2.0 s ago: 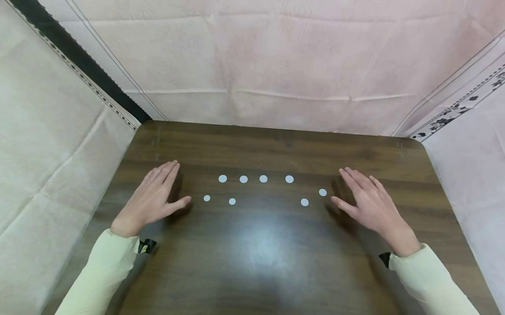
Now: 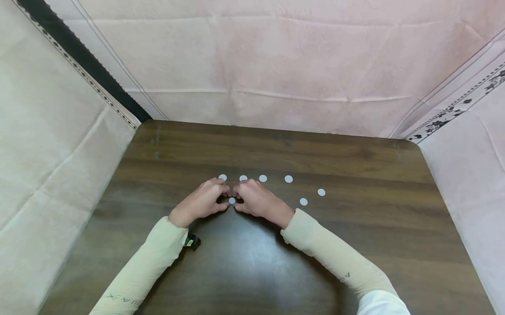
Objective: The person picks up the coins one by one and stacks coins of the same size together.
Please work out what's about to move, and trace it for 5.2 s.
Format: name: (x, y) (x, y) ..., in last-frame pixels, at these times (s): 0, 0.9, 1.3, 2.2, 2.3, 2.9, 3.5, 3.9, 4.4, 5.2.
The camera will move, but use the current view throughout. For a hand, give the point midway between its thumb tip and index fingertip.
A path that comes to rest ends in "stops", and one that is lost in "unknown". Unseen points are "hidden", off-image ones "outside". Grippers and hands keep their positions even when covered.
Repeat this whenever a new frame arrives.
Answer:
small silver coin: (232, 200) (233, 202) (244, 207) (263, 213) stops
left hand: (228, 202) (229, 205) (239, 211) (255, 216) (256, 215) (231, 199) (206, 199) stops
right hand: (235, 202) (231, 205) (244, 210) (262, 216) stops

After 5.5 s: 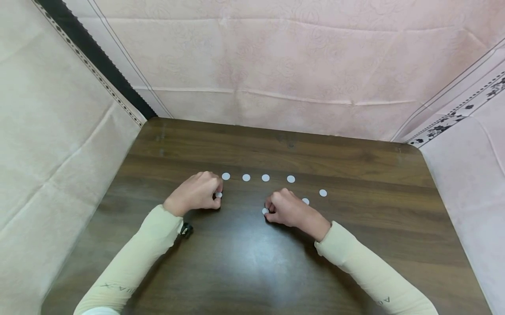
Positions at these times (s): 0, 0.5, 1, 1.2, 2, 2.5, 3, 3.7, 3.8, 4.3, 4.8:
small silver coin: (219, 195) (234, 197) (248, 204) (252, 205) (262, 209) stops
left hand: (214, 197) (229, 199) (243, 206) (246, 207) (254, 212) (255, 212) (255, 212) (259, 211) stops

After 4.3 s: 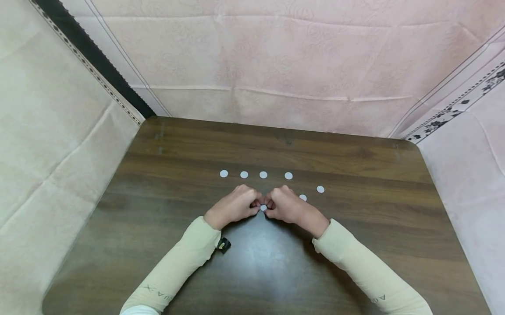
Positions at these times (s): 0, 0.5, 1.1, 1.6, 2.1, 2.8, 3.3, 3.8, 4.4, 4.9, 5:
large silver coin: (224, 173) (224, 173) (224, 173) (224, 173) (224, 173) (226, 175) (225, 175) (224, 179) (222, 190) (224, 201) (225, 203)
left hand: (256, 207) (257, 207) (240, 190) (223, 176) (224, 176) (221, 178) (221, 178) (219, 181) (217, 192) (221, 203) (221, 204)

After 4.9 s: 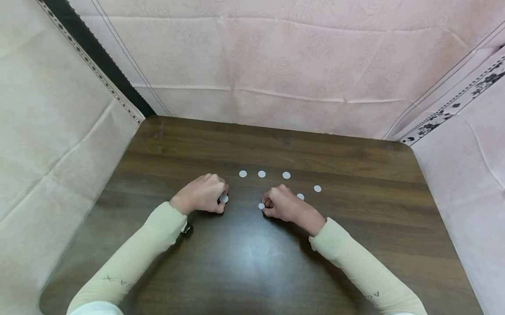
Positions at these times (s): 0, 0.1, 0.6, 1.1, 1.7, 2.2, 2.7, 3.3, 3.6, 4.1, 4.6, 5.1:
right hand: (262, 208) (262, 208) (262, 208) (262, 207) (263, 207) (254, 183) (243, 174) (242, 177) (243, 178) (244, 175) (242, 175) (243, 180)

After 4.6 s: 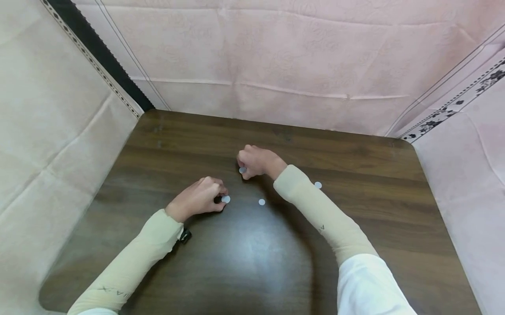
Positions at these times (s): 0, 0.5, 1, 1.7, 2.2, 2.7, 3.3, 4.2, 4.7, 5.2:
large silver coin: (242, 170) (244, 174) (244, 184) (237, 195) (229, 197) stops
right hand: (242, 172) (243, 177) (243, 186) (236, 198) (232, 201) (230, 202) (227, 201) (227, 200) (228, 199) (249, 178)

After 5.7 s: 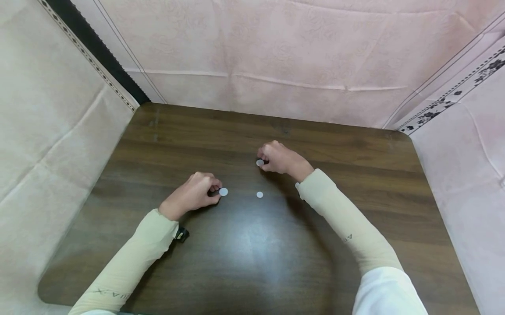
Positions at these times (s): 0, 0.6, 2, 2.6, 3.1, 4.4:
large silver coin: (223, 192) (223, 192) (223, 192) (223, 192) (223, 191) (241, 193)
large silver coin: (260, 163) (259, 163) (251, 175) (244, 189) stops
left hand: (218, 194) (218, 195) (218, 195) (219, 194) (219, 195) (237, 193)
right hand: (259, 163) (261, 166) (251, 178) (245, 192) stops

